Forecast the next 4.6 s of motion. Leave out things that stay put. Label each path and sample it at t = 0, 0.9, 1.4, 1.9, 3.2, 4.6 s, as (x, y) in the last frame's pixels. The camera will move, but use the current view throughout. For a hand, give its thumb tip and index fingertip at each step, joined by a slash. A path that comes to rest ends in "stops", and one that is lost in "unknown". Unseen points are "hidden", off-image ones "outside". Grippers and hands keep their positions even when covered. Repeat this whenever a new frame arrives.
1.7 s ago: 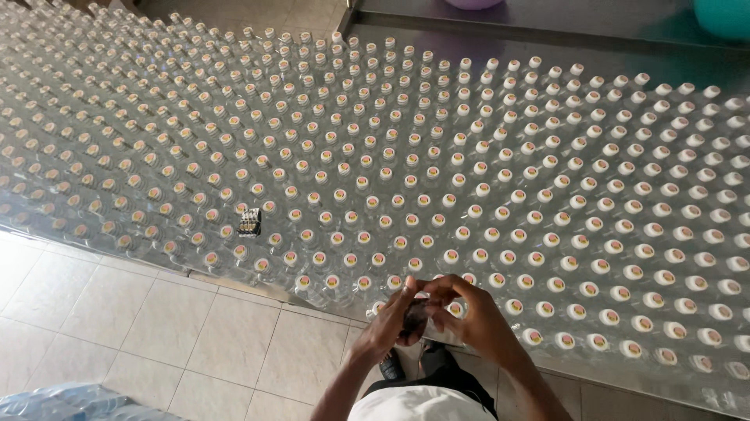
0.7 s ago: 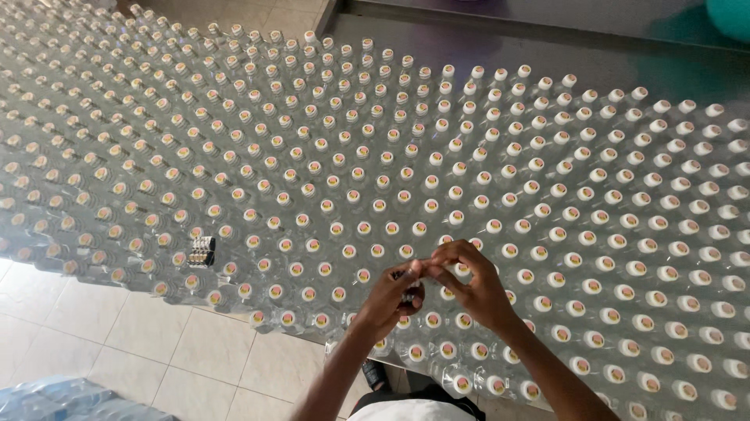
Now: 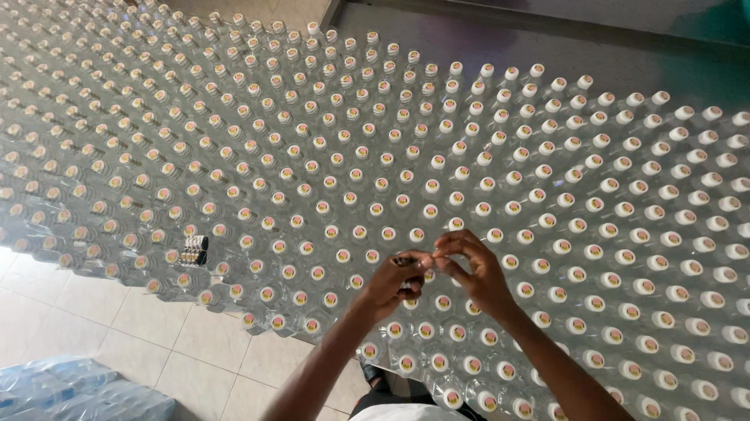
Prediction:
stack of printed plastic cap seals: (405, 276) (415, 204) hidden hidden (353, 314) (370, 325)
clear plastic cap seal: (432, 260) (431, 205) (428, 206) (431, 207) hidden hidden
left hand: (430, 258)/(433, 262) (426, 206)/(428, 199) (420, 218)/(426, 200) (414, 216)/(420, 194) (335, 275)/(381, 282) (402, 331)/(403, 320)
right hand: (437, 259)/(435, 255) (442, 203)/(439, 202) (438, 211)/(438, 210) (437, 214)/(431, 196) (348, 323)/(356, 303) (412, 340)/(412, 337)

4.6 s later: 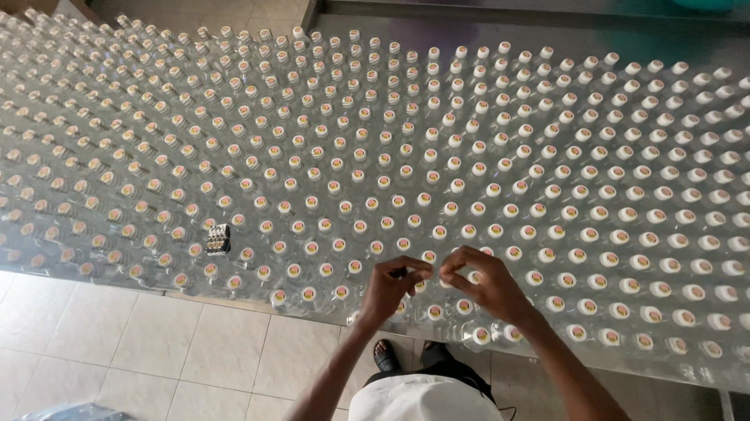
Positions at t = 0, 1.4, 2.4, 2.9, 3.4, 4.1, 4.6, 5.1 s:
stack of printed plastic cap seals: (401, 274) hidden hidden (372, 241) (395, 310) (408, 354) (402, 340) (413, 264)
clear plastic cap seal: (436, 274) (428, 186) (426, 189) (404, 197) hidden hidden hidden hidden
clear plastic cap seal: hidden hidden hidden hidden hidden (421, 321) (435, 330) (435, 258)
left hand: (431, 273)/(430, 264) (420, 195)/(422, 185) (415, 203)/(416, 173) (379, 224)/(381, 218) (365, 277)/(406, 275) (406, 315)/(426, 316) (432, 335)/(431, 332) (434, 261)/(433, 256)
right hand: (443, 276)/(443, 272) (434, 186)/(431, 187) (432, 200)/(421, 187) (431, 204)/(418, 195) (396, 319)/(397, 297) (433, 332)/(428, 310) (449, 340)/(435, 327) (445, 262)/(443, 261)

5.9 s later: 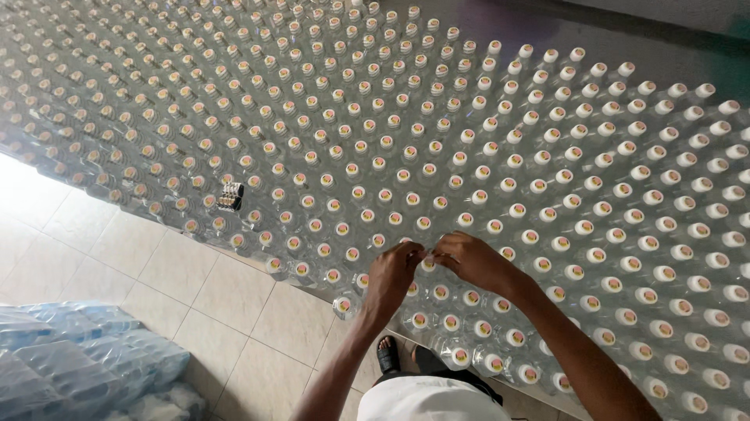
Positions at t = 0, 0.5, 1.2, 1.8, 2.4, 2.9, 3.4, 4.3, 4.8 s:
stack of printed plastic cap seals: hidden hidden hidden (369, 312) (343, 367) (291, 398) (314, 364) (398, 324) hidden
clear plastic cap seal: (428, 260) (429, 264) (430, 263) (410, 293) hidden hidden hidden hidden hidden
clear plastic cap seal: hidden hidden hidden hidden hidden (306, 354) (346, 342) (430, 313) (417, 279)
left hand: (423, 255)/(423, 251) (425, 271)/(429, 261) (417, 271)/(420, 257) (356, 277)/(386, 280) (328, 324)/(368, 339) (278, 359)/(314, 373) (335, 355)/(340, 344) (423, 317)/(424, 311) (409, 285)/(409, 278)
right hand: (433, 260)/(434, 262) (440, 269)/(431, 259) (439, 272)/(425, 246) (418, 282)/(409, 261) (349, 353)/(351, 342) (315, 354)/(312, 334) (360, 339)/(355, 329) (440, 323)/(442, 320) (428, 284)/(427, 279)

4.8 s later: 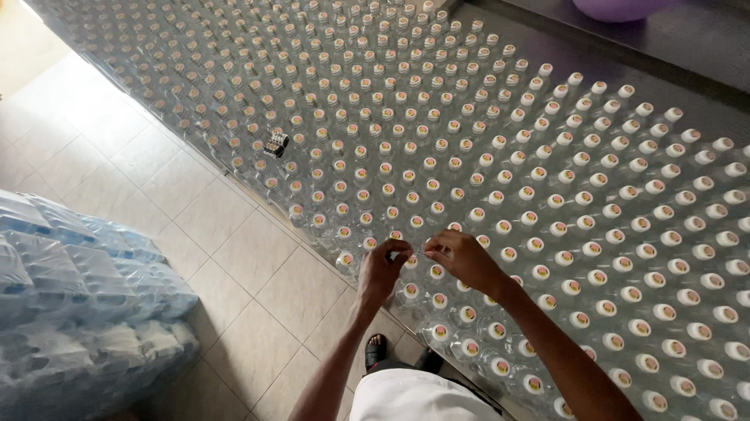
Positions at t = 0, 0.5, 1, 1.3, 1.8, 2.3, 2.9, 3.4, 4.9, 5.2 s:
stack of printed plastic cap seals: hidden hidden hidden hidden (329, 306) (311, 314) (323, 316) (365, 313) hidden hidden
clear plastic cap seal: hidden hidden hidden hidden hidden hidden (340, 296) (378, 285) (409, 290) (408, 292)
left hand: (410, 255)/(412, 250) (405, 257)/(408, 249) (408, 270)/(411, 254) (404, 269)/(403, 246) (313, 268)/(350, 283) (311, 273)/(336, 311) (338, 292)/(346, 298) (376, 290)/(382, 292) (405, 289)/(406, 282) (406, 297)/(407, 287)
right hand: (427, 256)/(427, 252) (418, 259)/(419, 258) (419, 268)/(416, 254) (418, 269)/(411, 249) (342, 300)/(342, 280) (333, 293)/(332, 290) (347, 293)/(348, 282) (388, 291)/(379, 281) (415, 287)/(415, 287) (416, 296)/(411, 291)

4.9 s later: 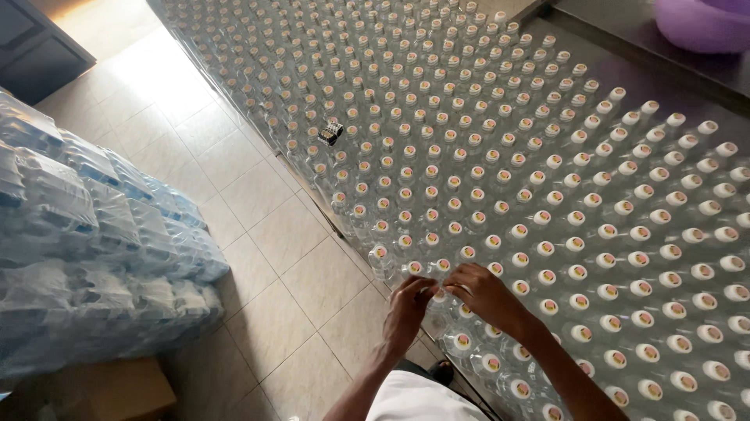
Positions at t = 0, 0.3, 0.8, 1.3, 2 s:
right hand: (446, 289)/(445, 290) (445, 299)/(440, 293) (450, 307)/(438, 274) (441, 308)/(433, 282) (440, 308)/(436, 278)

